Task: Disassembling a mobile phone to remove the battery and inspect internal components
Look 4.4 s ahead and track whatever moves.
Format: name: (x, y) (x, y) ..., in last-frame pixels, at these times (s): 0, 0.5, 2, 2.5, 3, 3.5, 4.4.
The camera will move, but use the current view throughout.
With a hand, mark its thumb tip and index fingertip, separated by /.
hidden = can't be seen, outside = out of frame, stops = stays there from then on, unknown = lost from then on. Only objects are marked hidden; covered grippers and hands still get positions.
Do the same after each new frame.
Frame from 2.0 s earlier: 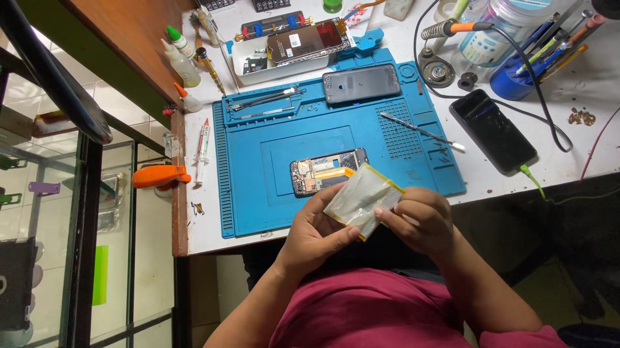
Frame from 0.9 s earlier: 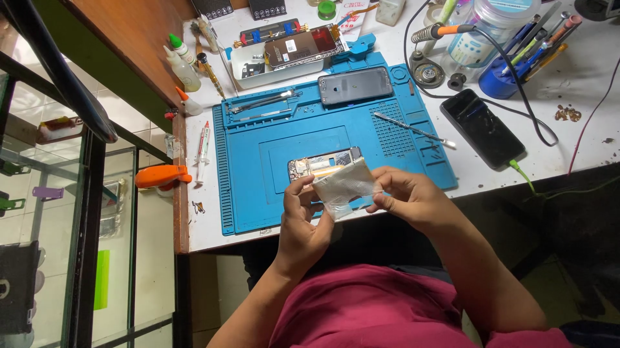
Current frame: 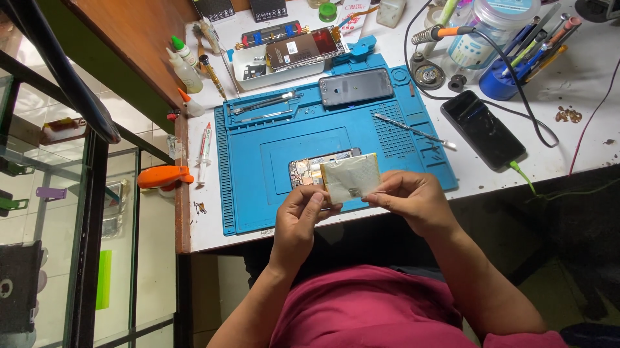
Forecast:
silver phone battery with yellow edges: (351, 178) (346, 175) (341, 172) (342, 168) (341, 170) (343, 173) (352, 178)
left hand: (317, 194)/(325, 196) (334, 196)/(331, 199) (328, 191)/(314, 196) (328, 189)/(312, 194) (325, 190)/(309, 195) (327, 192)/(312, 201) (329, 195)/(314, 204)
right hand: (367, 198)/(374, 193) (366, 196)/(367, 186) (365, 188)/(372, 187) (365, 185)/(372, 185) (364, 193)/(375, 192) (365, 200)/(377, 200) (375, 208)/(386, 204)

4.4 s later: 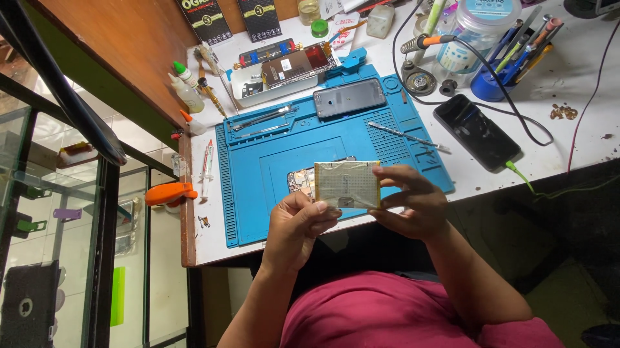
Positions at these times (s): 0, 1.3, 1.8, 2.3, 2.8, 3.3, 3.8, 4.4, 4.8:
silver phone battery with yellow edges: (347, 185) (353, 193) (351, 207) (349, 209) (352, 213) (355, 212) (352, 213) (352, 222) (362, 254)
left hand: (325, 203)/(311, 212) (329, 208)/(330, 210) (329, 209)/(325, 204) (328, 192)/(337, 202) (336, 214)/(344, 207) (340, 215)/(344, 209) (340, 216)/(347, 208) (349, 235)/(346, 199) (357, 263)/(359, 243)
right hand: (371, 213)/(381, 209) (378, 208)/(391, 205) (376, 204)/(396, 202) (368, 208)/(375, 186) (372, 209)/(378, 194) (371, 215)/(363, 188) (364, 206)/(358, 206) (372, 211)/(362, 209) (372, 257)/(363, 219)

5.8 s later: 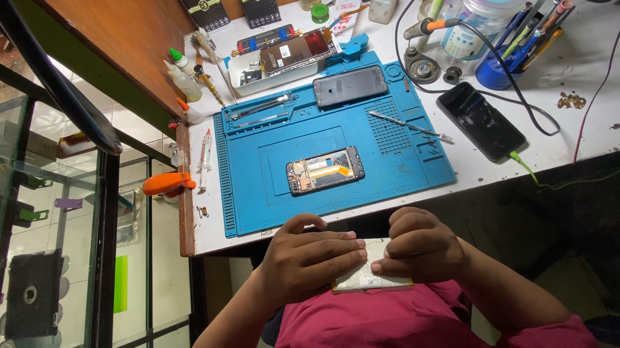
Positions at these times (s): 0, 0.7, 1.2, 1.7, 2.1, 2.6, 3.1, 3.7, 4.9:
silver phone battery with yellow edges: (371, 268) (368, 275) (365, 272) (359, 255) (358, 256) (357, 246) (278, 184) (254, 150) (254, 173)
left hand: (355, 262)/(364, 259) (349, 269)/(360, 266) (353, 265)/(354, 266) (338, 276)/(344, 275) (332, 282)/(334, 279) (324, 260)/(326, 263) (261, 191)/(252, 195) (237, 144)/(232, 144) (261, 128)/(260, 128)
right hand: (371, 268)/(376, 270) (383, 284)/(385, 287) (390, 280)/(392, 290) (392, 255)/(393, 262) (389, 254)/(397, 250) (390, 246)/(396, 237) (382, 208)/(390, 202) (401, 173)/(407, 165) (390, 173)/(391, 167)

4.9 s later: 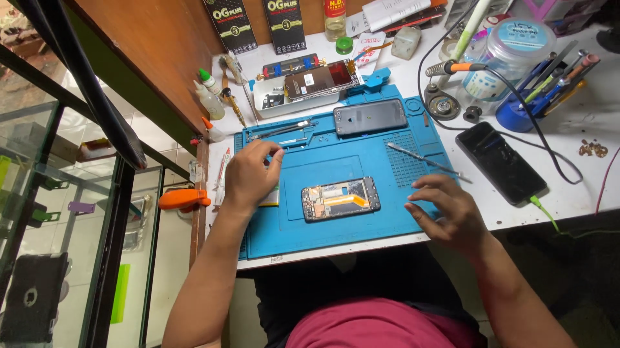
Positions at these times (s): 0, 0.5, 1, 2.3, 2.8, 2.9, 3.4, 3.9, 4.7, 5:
phone display panel with flex cable: (322, 79) (312, 73) (310, 77) (312, 77) (316, 61) (319, 56) (323, 74) (323, 75) (335, 48) (331, 42)
left hand: (282, 151)/(280, 150) (291, 139)/(291, 139) (284, 138)/(286, 135) (286, 139)/(286, 135) (287, 140)/(287, 135) (287, 140)/(287, 135) (287, 141)/(287, 136) (272, 136)/(277, 132) (303, 134)/(298, 116) (284, 114)/(295, 117)
right hand: (408, 206)/(410, 200) (347, 98)/(333, 64) (338, 93)/(305, 51) (338, 95)/(312, 57) (342, 81)/(317, 40) (345, 74)/(320, 32) (347, 90)/(325, 53) (348, 93)/(322, 55) (352, 70)/(325, 26) (351, 65)/(324, 21)

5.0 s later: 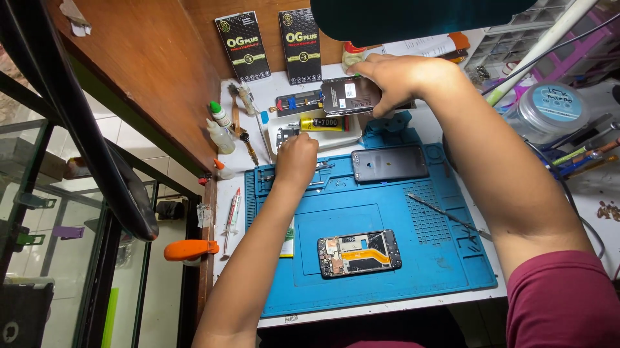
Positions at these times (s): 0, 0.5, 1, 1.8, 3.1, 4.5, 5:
opened phone frame with orange flex cable: (359, 253) (359, 253) (359, 253) (359, 253) (358, 259) (364, 239) (368, 242)
phone display panel with flex cable: (358, 95) (357, 98) (338, 116) (343, 122) (351, 119) stops
yellow glue tube: (323, 124) (329, 137) (309, 138) stops
left hand: (297, 152)/(308, 156) (310, 154)/(315, 153) (304, 157)/(307, 151) (289, 194)/(285, 197) (287, 195)/(285, 202) (288, 196)/(287, 203) (295, 202)/(292, 207)
right hand: (376, 117)/(350, 67) (376, 119)/(347, 71) (360, 137)/(337, 97) (365, 142)/(339, 103) (372, 280)/(354, 238) (358, 257)/(373, 219) (349, 186)/(348, 176)

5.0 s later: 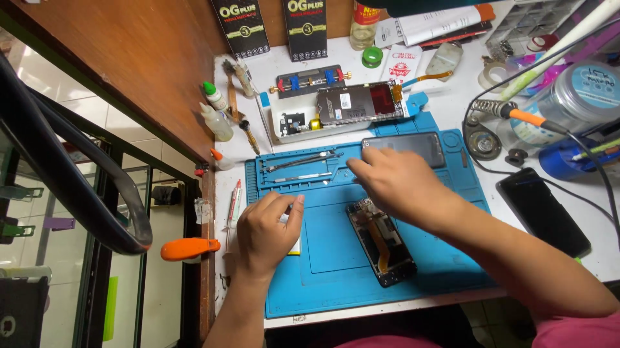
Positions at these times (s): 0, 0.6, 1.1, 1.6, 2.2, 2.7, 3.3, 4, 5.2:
phone display panel with flex cable: (359, 103) (359, 103) (359, 103) (359, 103) (359, 103) (359, 103) (359, 103) (349, 108) (321, 190)
left hand: (302, 198)/(298, 204) (297, 195)/(294, 203) (335, 229)/(330, 220) (347, 226)/(344, 215) (344, 222)/(343, 214) (339, 190)/(340, 187) (325, 191)/(325, 189) (319, 189)/(317, 191) (330, 219)/(315, 174)
right hand: (359, 179)/(359, 168) (312, 119)/(302, 114) (420, 270)/(418, 259) (411, 280)/(407, 269) (411, 278)/(406, 271) (427, 227)/(421, 217) (399, 217)/(401, 209) (361, 133)/(341, 89) (336, 214)/(299, 146)

